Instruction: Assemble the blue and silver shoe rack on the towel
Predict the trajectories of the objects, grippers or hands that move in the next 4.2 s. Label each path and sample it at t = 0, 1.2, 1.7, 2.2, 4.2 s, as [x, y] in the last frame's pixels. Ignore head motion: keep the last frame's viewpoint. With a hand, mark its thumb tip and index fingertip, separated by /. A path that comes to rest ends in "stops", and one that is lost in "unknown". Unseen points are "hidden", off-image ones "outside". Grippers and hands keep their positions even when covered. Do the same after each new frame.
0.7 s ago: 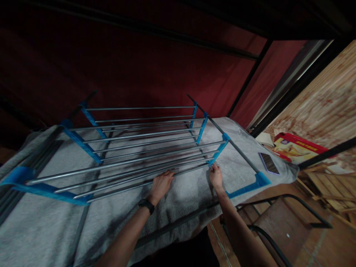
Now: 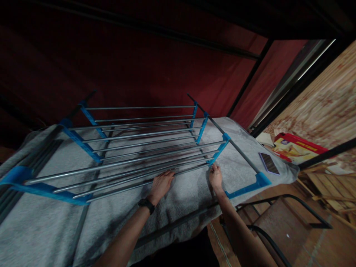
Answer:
blue and silver shoe rack: [156, 151] [156, 160] [160, 160] [158, 161] [160, 158]
left hand: [172, 178]/[175, 176] [173, 179]/[177, 178] [165, 184]/[163, 182] [163, 183]/[163, 183] [91, 199]/[90, 203]
right hand: [213, 172]/[210, 164] [213, 171]/[211, 167] [212, 172]/[213, 172] [212, 171]/[212, 171] unknown

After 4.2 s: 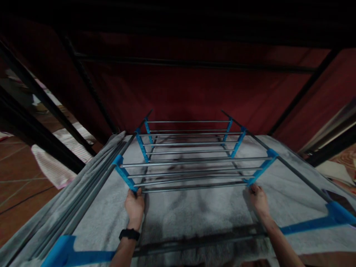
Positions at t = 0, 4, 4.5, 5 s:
left hand: [139, 191]/[138, 193] [143, 191]/[143, 188] stops

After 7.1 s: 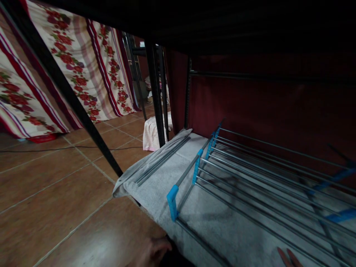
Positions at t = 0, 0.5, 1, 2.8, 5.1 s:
blue and silver shoe rack: [249, 184] [249, 184] [249, 184] [249, 184] [255, 194]
silver metal rod: hidden [169, 154] [171, 159] outside outside
left hand: [167, 247]/[172, 255] [150, 181]/[153, 173] [156, 182]/[157, 178] outside outside

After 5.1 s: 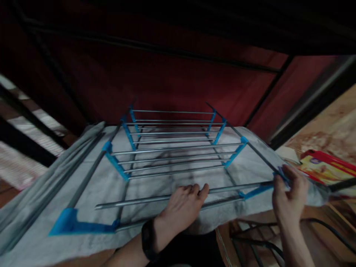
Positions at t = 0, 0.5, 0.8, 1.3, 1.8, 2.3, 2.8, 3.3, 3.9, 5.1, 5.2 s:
silver metal rod: [192, 194] [189, 193] [187, 193] [183, 192] [182, 199] [184, 202] [184, 201] [183, 201] [183, 201] [200, 199] [199, 200]
right hand: [277, 177]/[282, 166] [160, 204]/[149, 189] unknown

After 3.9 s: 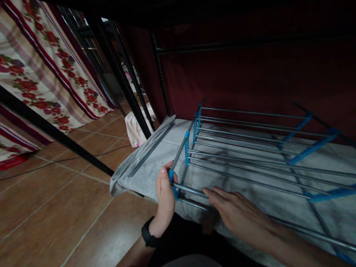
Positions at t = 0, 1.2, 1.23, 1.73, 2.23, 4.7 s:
silver metal rod: [239, 206] [259, 216] [258, 216] [249, 212] stops
silver metal rod: [245, 159] [245, 159] [245, 159] [245, 159] [230, 195] [317, 187]
left hand: [163, 167]/[175, 165] [168, 157]/[178, 161] unknown
right hand: [220, 205]/[199, 193] [231, 224]/[218, 207] [234, 229]/[221, 212] [317, 264]/[290, 242] [256, 217]/[245, 201] [344, 209]/[330, 192]

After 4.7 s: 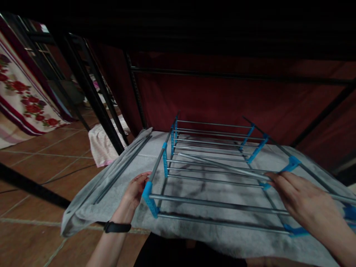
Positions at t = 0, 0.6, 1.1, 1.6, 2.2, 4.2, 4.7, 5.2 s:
blue and silver shoe rack: [212, 168] [211, 168] [209, 167] [209, 168] [209, 167] [219, 162] stops
silver metal rod: [261, 177] [241, 159] [233, 160] [232, 160] [233, 161] [216, 152] [216, 151] [224, 146]
left hand: [151, 178]/[151, 174] [159, 161]/[160, 159] [162, 155]/[163, 154] [162, 156]/[163, 155] [163, 157]/[163, 158] unknown
right hand: [273, 187]/[266, 178] [239, 162]/[232, 159] [233, 163]/[225, 162] [230, 163]/[224, 161] [230, 164]/[222, 160] [224, 157]/[219, 157] [222, 157]/[217, 156] [258, 155]/[249, 144]

